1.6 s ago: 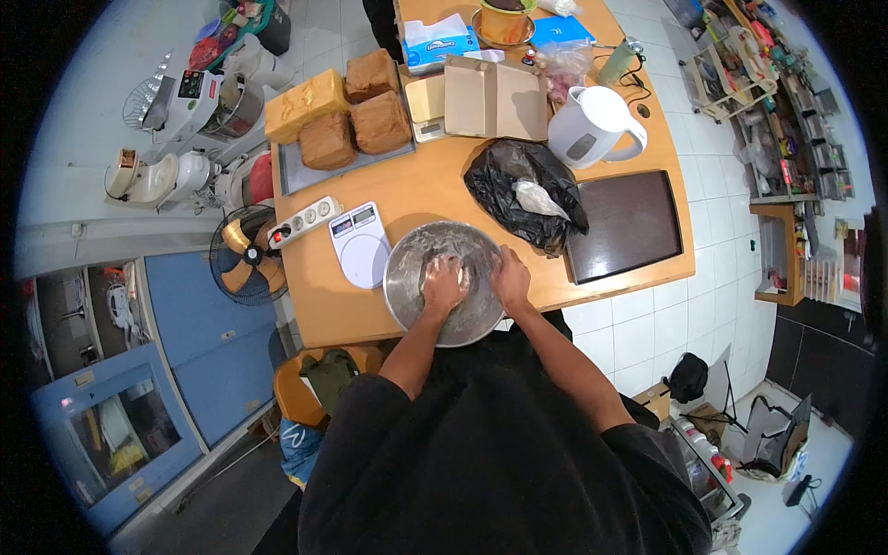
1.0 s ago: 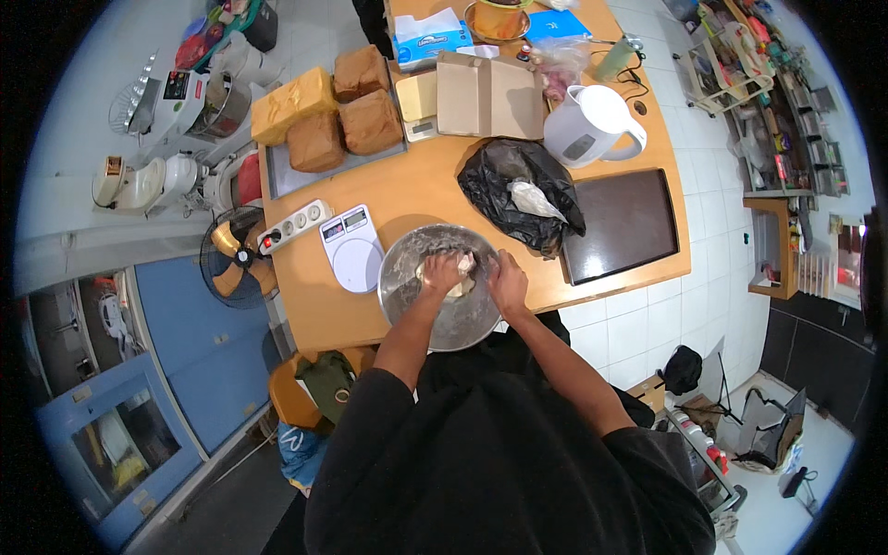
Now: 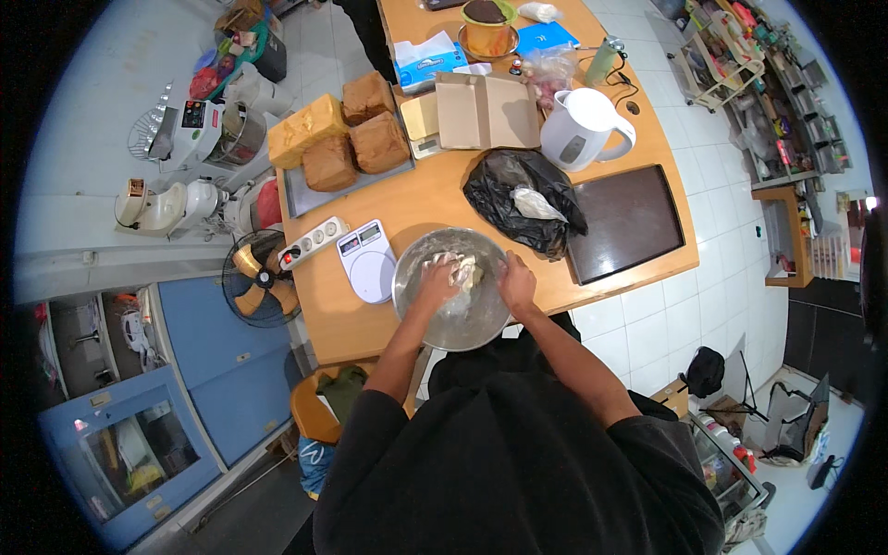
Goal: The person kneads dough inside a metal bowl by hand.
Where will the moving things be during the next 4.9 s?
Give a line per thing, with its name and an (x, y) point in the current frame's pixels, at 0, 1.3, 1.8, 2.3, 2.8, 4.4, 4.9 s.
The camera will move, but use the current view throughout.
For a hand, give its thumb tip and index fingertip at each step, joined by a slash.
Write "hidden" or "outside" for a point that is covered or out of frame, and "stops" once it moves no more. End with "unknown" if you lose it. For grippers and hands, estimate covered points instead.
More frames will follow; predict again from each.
left hand: (461, 285)/(459, 264) (477, 274)/(466, 266) (467, 274)/(458, 261) (459, 261)/(449, 244) (471, 293)/(467, 272) (468, 274)/(456, 266) (457, 304)/(454, 290)

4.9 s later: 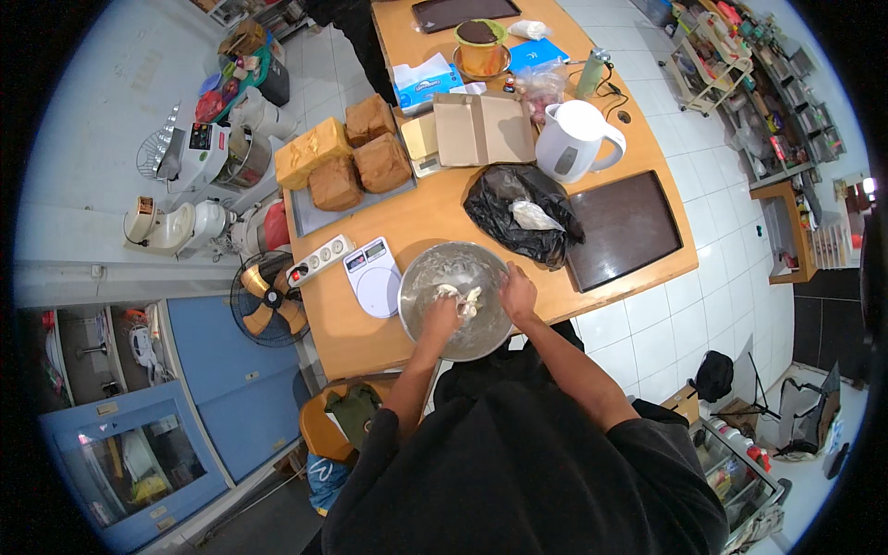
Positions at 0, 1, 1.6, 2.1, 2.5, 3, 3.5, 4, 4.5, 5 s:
large metal mixing bowl: (458, 301) (459, 300) (456, 302) (461, 295) (464, 287) stops
lump of pale dough: (461, 300) (458, 307) (462, 300) (465, 295) (460, 298) (458, 297) (477, 303) (472, 295) stops
left hand: (462, 317)/(458, 304) (475, 320)/(451, 291) (470, 300)/(464, 281) (469, 301)/(463, 283) (461, 315)/(461, 287) (471, 295)/(452, 284) (490, 297)/(473, 289) (477, 290)/(470, 284) (475, 302)/(474, 284) (476, 300)/(478, 271)

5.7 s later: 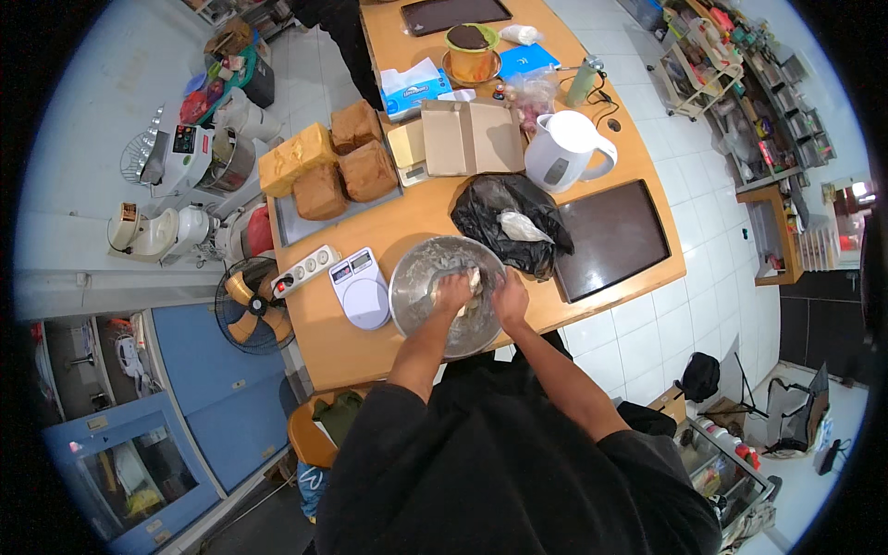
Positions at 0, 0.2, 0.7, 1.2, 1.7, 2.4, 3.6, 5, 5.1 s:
lump of pale dough: (465, 289) (456, 283) (447, 292) (455, 291) (456, 293) (453, 289) (464, 278) (462, 291) (463, 293)
left hand: (473, 287)/(468, 278) (464, 278)/(452, 271) (444, 313)/(447, 286) (467, 296)/(465, 277) (465, 282)/(458, 272) (453, 307)/(448, 284) (470, 285)/(466, 261) (478, 295)/(463, 274) (474, 296)/(463, 278)

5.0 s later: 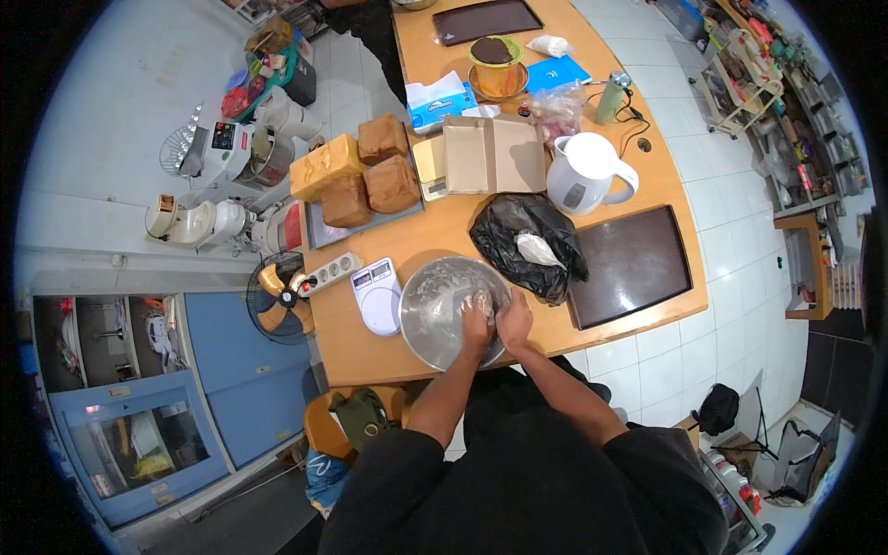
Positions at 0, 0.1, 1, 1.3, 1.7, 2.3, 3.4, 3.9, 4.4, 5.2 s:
lump of pale dough: (479, 307) (480, 309) (466, 320) (466, 316) (465, 309) (478, 294) (461, 315) (486, 295) (474, 338) (465, 317)
left hand: (493, 312)/(481, 290) (490, 312)/(482, 293) (469, 342)/(463, 316) (480, 324)/(458, 306) (477, 299)/(466, 296) (485, 278)/(476, 270) (451, 296)/(435, 300) (492, 293)/(489, 286) (479, 345)/(480, 331) (487, 317)/(463, 301)
right hand: (508, 303)/(511, 296) (508, 300)/(511, 296) (510, 293)/(515, 290) (512, 295)/(516, 290) (512, 297)/(516, 293) (517, 292)/(520, 288) (505, 288)/(508, 287) (511, 286)/(514, 278) (506, 281)/(507, 275) (506, 283)/(506, 278)

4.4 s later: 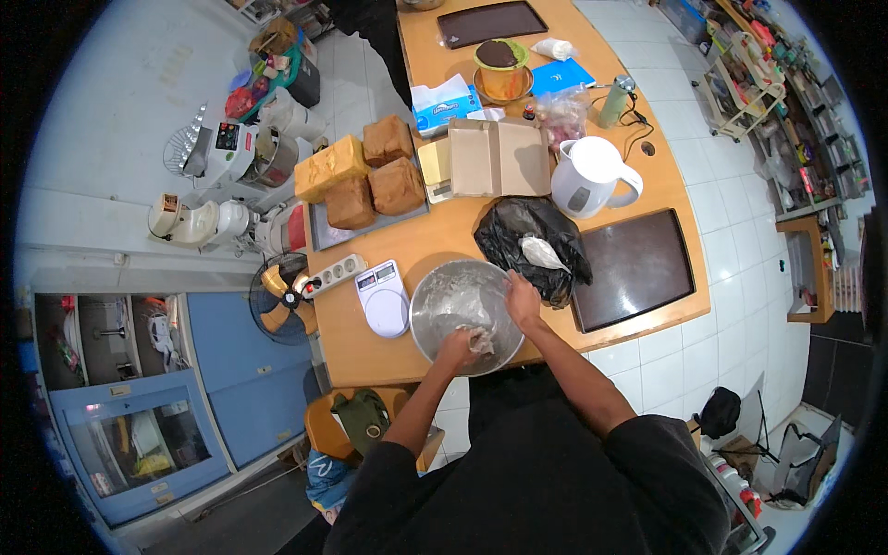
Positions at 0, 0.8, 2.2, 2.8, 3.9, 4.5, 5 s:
lump of pale dough: (476, 340) (466, 319) (486, 313) (486, 320) (494, 322) (458, 312) (478, 301)
left hand: (481, 347)/(482, 333) (489, 320)/(464, 303) (493, 319)/(485, 309) (487, 334)/(481, 317) (510, 328)/(507, 313) (467, 329)/(446, 309) (489, 300)/(481, 289)

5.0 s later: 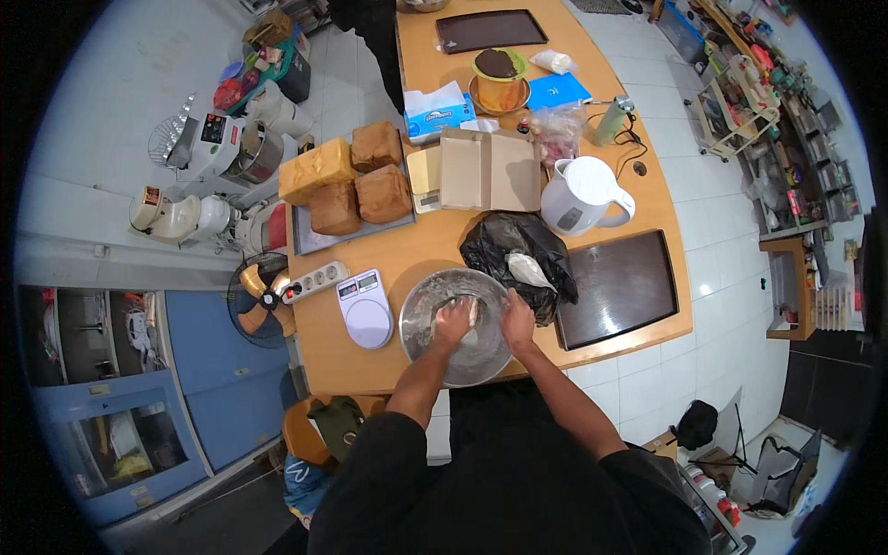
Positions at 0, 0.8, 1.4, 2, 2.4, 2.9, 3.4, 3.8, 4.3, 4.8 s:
lump of pale dough: (462, 314) (441, 320) (450, 319) (447, 324) (440, 329) (446, 335) (450, 326) stops
left hand: (473, 313)/(466, 301) (433, 344)/(431, 315) (464, 327)/(455, 307) (455, 320)/(444, 313) (442, 341)/(437, 327) (451, 351)/(445, 325) (464, 333)/(452, 315) (468, 325)/(461, 313) (472, 314)/(458, 312) (437, 347)/(440, 337)

